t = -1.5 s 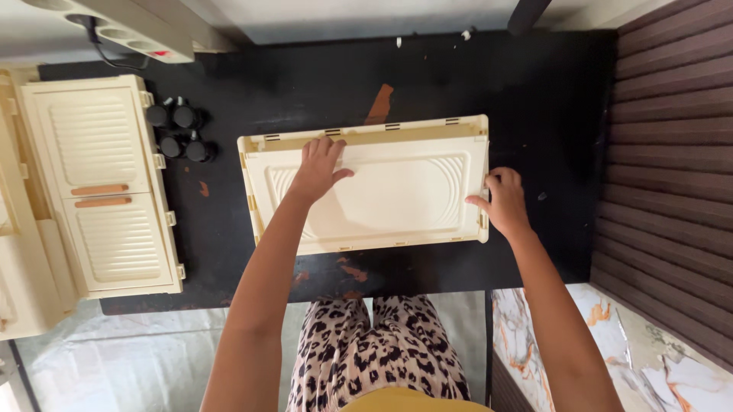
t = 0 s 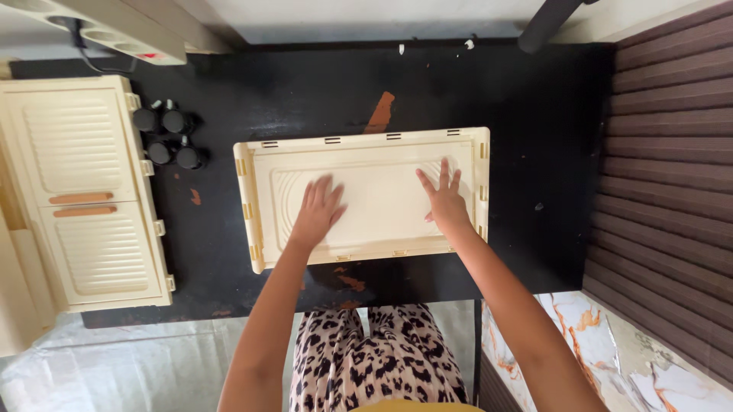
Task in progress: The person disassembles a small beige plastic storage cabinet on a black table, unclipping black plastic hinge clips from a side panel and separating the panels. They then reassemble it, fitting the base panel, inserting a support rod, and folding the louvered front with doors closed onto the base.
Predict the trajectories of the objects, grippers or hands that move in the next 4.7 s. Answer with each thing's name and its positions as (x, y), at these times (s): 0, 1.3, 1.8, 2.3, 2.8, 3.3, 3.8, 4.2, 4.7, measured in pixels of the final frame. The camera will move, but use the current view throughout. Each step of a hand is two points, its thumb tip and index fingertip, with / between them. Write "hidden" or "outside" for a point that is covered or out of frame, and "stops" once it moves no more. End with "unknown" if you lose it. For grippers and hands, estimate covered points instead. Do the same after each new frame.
left hand: (352, 201)/(346, 176) (256, 264)/(266, 276) (260, 262)/(270, 273) (264, 261)/(273, 271) (307, 266)/(314, 281) (326, 256)/(336, 267) (327, 253)/(336, 263) (342, 257)/(352, 270) (389, 251)/(394, 266)
right hand: (430, 217)/(413, 163) (269, 272)/(273, 308) (269, 261)/(267, 300) (272, 261)/(269, 298) (325, 263)/(317, 301) (344, 256)/(340, 293) (342, 253)/(342, 290) (359, 258)/(360, 294) (409, 248)/(403, 284)

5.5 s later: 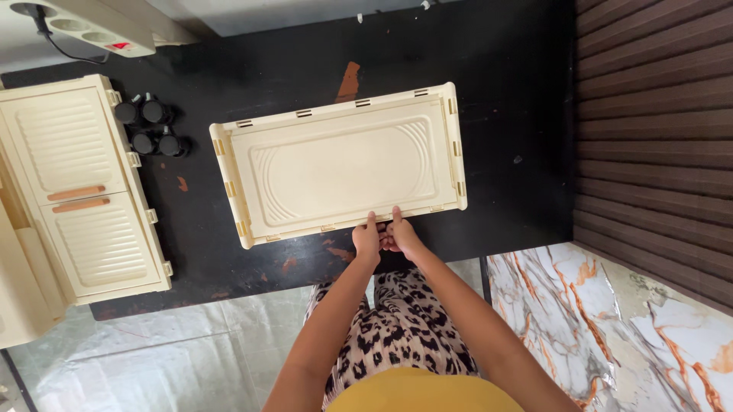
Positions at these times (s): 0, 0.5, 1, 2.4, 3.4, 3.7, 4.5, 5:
beige embossed folding panel: (344, 171) (344, 171) (344, 171) (340, 167) (342, 172) (340, 183) (356, 244) (341, 205)
left hand: (372, 205)/(381, 217) (426, 203)/(428, 221) (428, 198)/(436, 210) (266, 139)/(260, 114) (248, 140)/(250, 116) (227, 172)/(236, 149) (246, 299)/(247, 289) (221, 219)/(231, 200)
right hand: (390, 195)/(384, 231) (441, 190)/(440, 226) (449, 185)/(446, 222) (369, 122)/(363, 103) (382, 116)/(364, 90) (396, 141)/(379, 122) (417, 270)/(413, 257) (396, 185)/(394, 171)

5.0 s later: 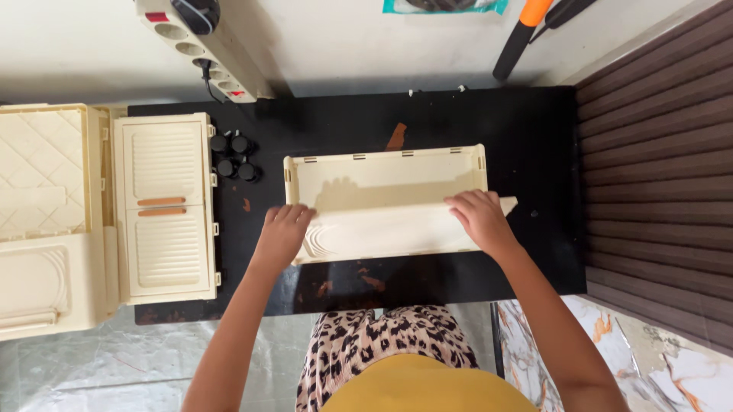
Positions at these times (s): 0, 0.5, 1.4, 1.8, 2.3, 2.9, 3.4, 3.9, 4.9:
beige embossed folding panel: (392, 232) (387, 207) (388, 221) (399, 254) (398, 262) (389, 214) (386, 213) (387, 222) (394, 222)
left hand: (301, 226)/(313, 211) (316, 169)/(322, 156) (306, 194)/(309, 182) (304, 271)/(305, 262) (305, 282)/(305, 274) (306, 184)/(315, 167) (316, 181)/(323, 159) (302, 203)/(308, 187) (340, 281)/(320, 258)
right hand: (449, 212)/(447, 201) (420, 159)/(419, 146) (438, 180)/(437, 172) (460, 254)/(460, 247) (461, 269)/(461, 261) (432, 172)/(429, 160) (418, 165)/(414, 147) (440, 187)/(438, 175) (443, 200)/(438, 182)

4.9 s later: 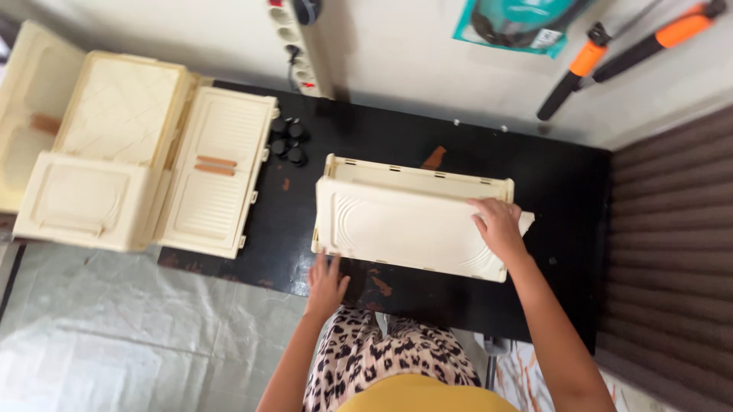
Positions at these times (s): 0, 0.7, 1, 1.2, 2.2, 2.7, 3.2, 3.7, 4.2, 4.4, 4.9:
beige slotted base tray: (413, 219) (413, 219) (413, 219) (413, 219) (413, 219) (413, 219) (413, 219) (413, 219) (400, 226) (401, 224) (403, 212)
beige embossed folding panel: (416, 230) (413, 220) (408, 222) (408, 222) (408, 222) (408, 222) (408, 222) (408, 222) (399, 231) (400, 227) (402, 218)
left hand: (352, 272)/(340, 244) (348, 286)/(328, 264) (327, 284)/(306, 264) (285, 277)/(263, 260) (189, 215)/(170, 192) (191, 221)/(175, 198) (207, 224)/(195, 198) (348, 184)/(359, 161) (381, 181)/(386, 172) (375, 176)/(383, 172) (352, 171)/(363, 163)
right hand: (467, 217)/(466, 199) (446, 193)/(441, 170) (436, 194)/(433, 177) (387, 204)/(381, 192) (228, 202)/(243, 196) (220, 202)/(237, 203) (225, 204)/(232, 202) (374, 262)/(366, 267) (395, 253)/(391, 262) (398, 252)/(394, 258) (409, 242)/(413, 246)

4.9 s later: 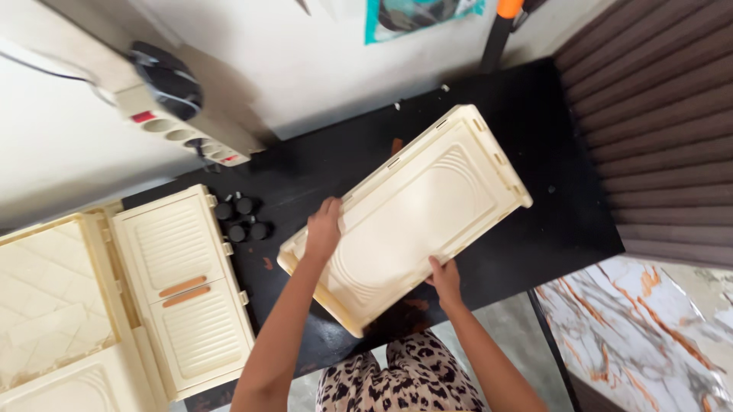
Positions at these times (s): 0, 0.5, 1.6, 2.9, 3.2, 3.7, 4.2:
beige slotted base tray: (407, 222) (427, 188) (409, 226) (397, 226) stops
beige embossed folding panel: (409, 228) (429, 187) (415, 217) (444, 192) stops
left hand: (336, 212)/(343, 198) (340, 242)/(333, 229) (316, 295)/(306, 289) (232, 327)/(216, 315) (210, 335)/(184, 322) (213, 343)/(190, 327) (196, 357)/(169, 343)
right hand: (428, 247)/(432, 245) (462, 210)/(472, 191) (391, 192)/(365, 176) (268, 255)/(261, 243) (221, 277)/(225, 268) (197, 287)/(213, 278) (213, 288)/(223, 279)

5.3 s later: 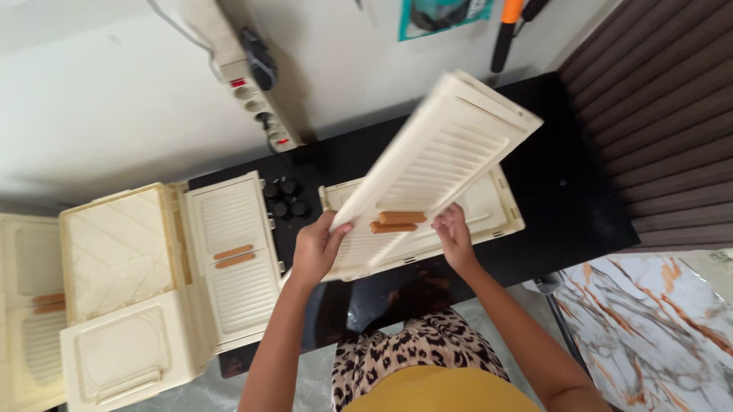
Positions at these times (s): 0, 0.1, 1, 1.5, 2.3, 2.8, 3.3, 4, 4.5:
louvered double-door panel with brown handles: (403, 200) (417, 189) (430, 229) (439, 229) (438, 226) (438, 227) (437, 227) (437, 227) (442, 235)
left hand: (350, 226)/(342, 223) (372, 220)/(361, 214) (386, 244)/(378, 235) (324, 246)/(323, 237) (330, 241)/(328, 231) (331, 236)/(328, 225) (326, 226)/(330, 223) (320, 224)/(330, 221) (363, 263)/(349, 253)
right hand: (432, 216)/(439, 192) (470, 212)/(479, 197) (492, 216)/(495, 207) (504, 211)/(505, 201) (486, 201)/(468, 188) (484, 203)/(467, 190) (480, 202)/(462, 187) (519, 212)/(532, 174) (525, 214)/(536, 188)

